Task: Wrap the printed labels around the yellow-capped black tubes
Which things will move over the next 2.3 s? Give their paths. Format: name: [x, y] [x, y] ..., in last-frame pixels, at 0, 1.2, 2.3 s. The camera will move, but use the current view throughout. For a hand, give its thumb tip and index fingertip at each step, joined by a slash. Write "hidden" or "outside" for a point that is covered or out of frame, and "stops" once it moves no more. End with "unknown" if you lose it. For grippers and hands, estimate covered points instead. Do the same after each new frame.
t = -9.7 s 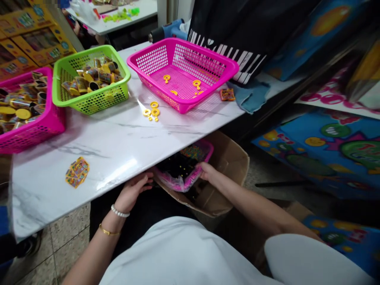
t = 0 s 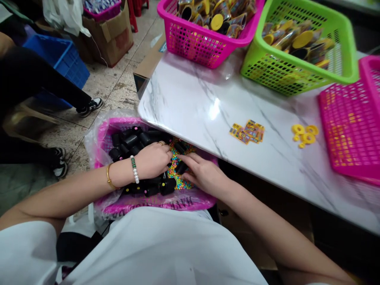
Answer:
black plastic tube: [181, 167] [192, 169] [195, 170]
left hand: [168, 164]/[167, 159] [171, 166]/[177, 160] [170, 168]/[178, 160]
right hand: [184, 172]/[177, 160] [198, 168]/[187, 161] [197, 175]/[190, 163]

